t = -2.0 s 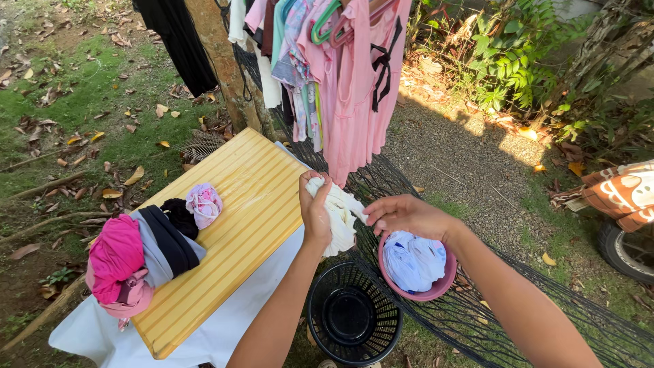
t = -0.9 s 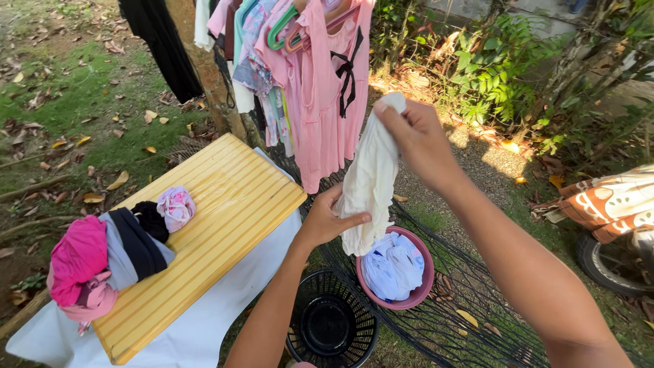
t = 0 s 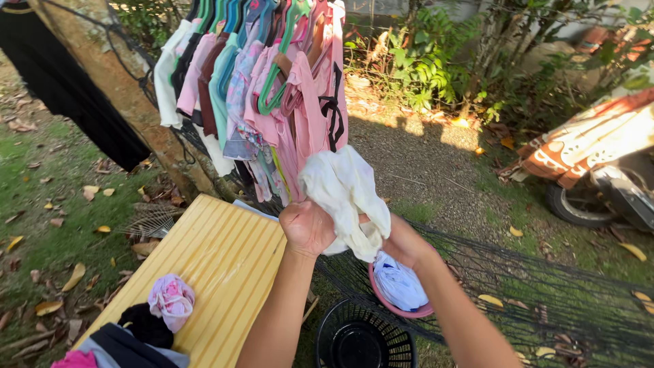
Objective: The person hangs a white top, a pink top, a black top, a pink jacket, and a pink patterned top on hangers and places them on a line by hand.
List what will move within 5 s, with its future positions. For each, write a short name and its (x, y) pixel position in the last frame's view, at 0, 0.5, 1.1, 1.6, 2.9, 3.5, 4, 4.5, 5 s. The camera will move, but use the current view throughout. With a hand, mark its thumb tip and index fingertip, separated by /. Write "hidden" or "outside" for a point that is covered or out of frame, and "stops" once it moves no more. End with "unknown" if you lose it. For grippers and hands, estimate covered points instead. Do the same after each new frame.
white sleeveless top: (345, 196) (356, 220) (371, 267) (374, 249) (444, 281) (554, 253) (648, 299) (579, 281) (456, 221)
black plastic hanger: hidden hidden hidden hidden hidden hidden outside outside (605, 246)
left hand: (303, 208)/(333, 167) (296, 218)/(339, 211) (363, 253)/(340, 259) (337, 223)/(349, 233) (469, 243)/(472, 237) (610, 206)/(607, 190) outside (621, 211)/(616, 175) (472, 186)/(465, 157)
right hand: (381, 203)/(355, 214) (385, 201)/(373, 191) (411, 243)/(396, 213) (438, 229)/(436, 218) (493, 201)/(500, 192) outside outside outside (641, 257)/(652, 251)

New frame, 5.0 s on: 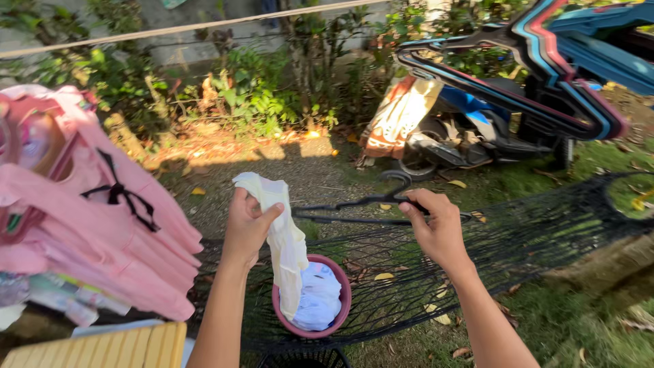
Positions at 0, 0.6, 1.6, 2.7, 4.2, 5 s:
white sleeveless top: (284, 240) (259, 304) (234, 297) (221, 299) (218, 312) (257, 269)
black plastic hanger: (380, 208) (309, 228) (293, 230) (246, 261) (222, 250) (262, 189)
left hand: (281, 206)/(266, 183) (257, 261)/(240, 239) (215, 271)/(215, 260) (158, 345)/(162, 314) (132, 316)/(140, 294) (226, 287)/(216, 286)
right hand: (400, 205)/(404, 198) (328, 222)/(331, 218) (258, 278)/(256, 275) (306, 218)/(295, 213) (289, 219)/(286, 213) (329, 185)/(326, 181)

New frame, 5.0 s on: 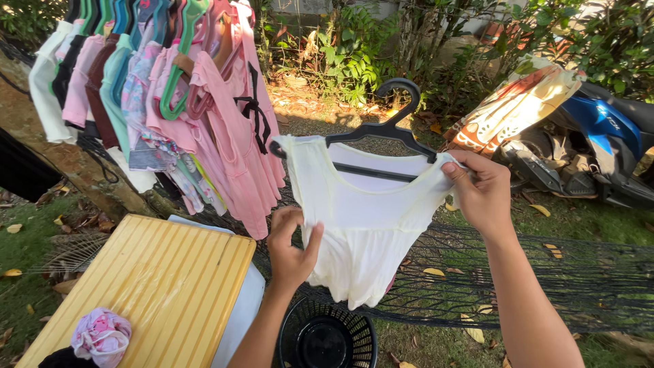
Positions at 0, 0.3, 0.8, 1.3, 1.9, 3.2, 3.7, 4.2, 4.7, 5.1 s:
white sleeveless top: (358, 220) (367, 220) (356, 237) (381, 181) (377, 139) (243, 118) stops
black plastic hanger: (373, 146) (405, 163) (423, 151) (406, 75) (384, 39) (208, 50) stops
pink patterned top: (101, 337) (101, 337) (101, 337) (101, 337) (101, 337) (101, 337) (86, 331) (127, 307) (220, 252) (295, 239)
left hand: (315, 226)/(306, 221) (312, 228)/(305, 245) (309, 220)/(299, 221) (283, 215)/(265, 195) (267, 233)/(255, 215) (187, 289)/(175, 282) (122, 329)/(113, 327) (107, 260)/(121, 280) (202, 229)/(218, 205) (270, 239)/(274, 223)
right hand: (445, 164)/(442, 159) (472, 167)/(469, 160) (485, 164)/(483, 156) (491, 116)/(497, 109) (415, 80)/(418, 75) (152, 156)/(156, 119) (212, 256)/(216, 242) (212, 287)/(215, 280) (263, 262)/(254, 241) (342, 208)/(344, 206)

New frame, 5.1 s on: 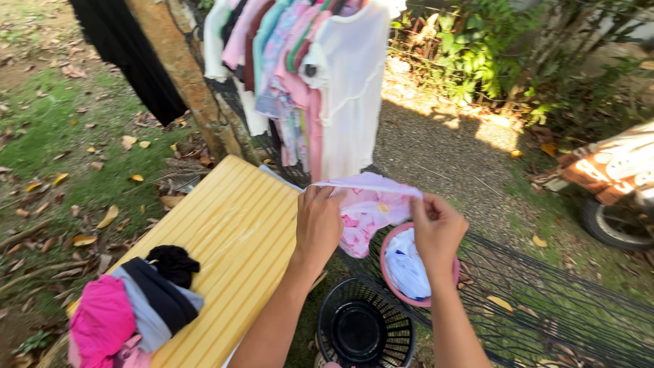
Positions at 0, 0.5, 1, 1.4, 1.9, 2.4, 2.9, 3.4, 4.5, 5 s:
pink patterned top: (363, 210) (431, 225) (443, 217) (448, 233) (438, 227) (496, 185) (526, 188) (521, 199) (489, 210) (483, 212)
left hand: (337, 205)/(345, 191) (381, 211)/(389, 201) (390, 200)/(407, 174) (410, 203)/(431, 204) (404, 183)/(415, 194) (418, 170)/(413, 167) (477, 231)/(462, 208) (454, 154)/(446, 151) (426, 159)/(426, 155) (416, 146)/(411, 143)
right hand: (416, 198)/(419, 197) (480, 216)/(465, 199) (488, 213)/(483, 202) (505, 222)/(487, 199) (509, 207)/(489, 195) (541, 155)/(533, 135) (582, 130)/(576, 113) (643, 159)/(648, 138) (603, 149)/(605, 143) (573, 173)/(577, 153)

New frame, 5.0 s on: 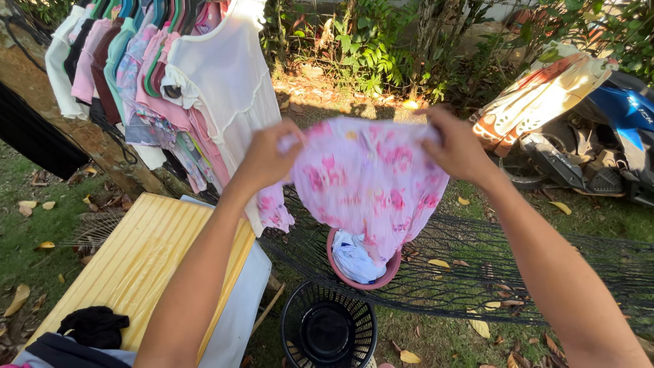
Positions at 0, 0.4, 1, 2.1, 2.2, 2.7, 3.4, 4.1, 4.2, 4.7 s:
pink patterned top: (366, 182) (357, 184) (355, 150) (377, 171) (379, 172) (372, 183) (322, 143) (324, 161) (326, 166) (327, 174)
left hand: (299, 139)/(296, 138) (292, 130)/(286, 133) (283, 83)/(278, 81) (310, 129)/(312, 126) (312, 134)/(322, 136) (320, 138)/(340, 108) (302, 85)/(297, 56) (316, 83)/(317, 52) (317, 84)/(325, 62) (312, 135)/(339, 114)
right hand: (429, 130)/(427, 113) (430, 131)/(429, 123) (440, 82)/(443, 75) (424, 110)/(427, 104) (425, 112)/(427, 105) (422, 158)/(422, 146) outside outside outside (451, 196)/(448, 190)

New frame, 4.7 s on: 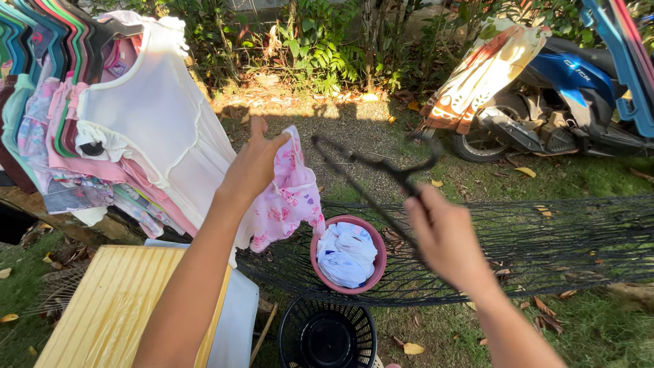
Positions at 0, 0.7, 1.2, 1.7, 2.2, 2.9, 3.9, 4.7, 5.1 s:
pink patterned top: (286, 196) (313, 236) (297, 248) (284, 244) (293, 224) (296, 216) (287, 224) (327, 201) (323, 202)
black plastic hanger: (386, 184) (334, 217) (340, 224) (303, 183) (302, 200) (287, 185) (279, 189) (331, 148) (329, 143)
left hand: (262, 159)/(287, 133) (311, 210)/(315, 193) (297, 219)/(299, 216) (271, 205)/(269, 205) (241, 218)/(249, 208) (257, 215)/(259, 205) (229, 202)/(234, 195) (256, 190)/(248, 159) (261, 162)/(261, 151)
right hand: (409, 204)/(406, 196) (341, 221)/(336, 216) (349, 219)/(329, 227) (333, 227)/(332, 225) (361, 196)/(352, 186) (305, 234)/(303, 228) (352, 194)/(353, 162) (398, 145)/(396, 142) (391, 141)/(386, 131)

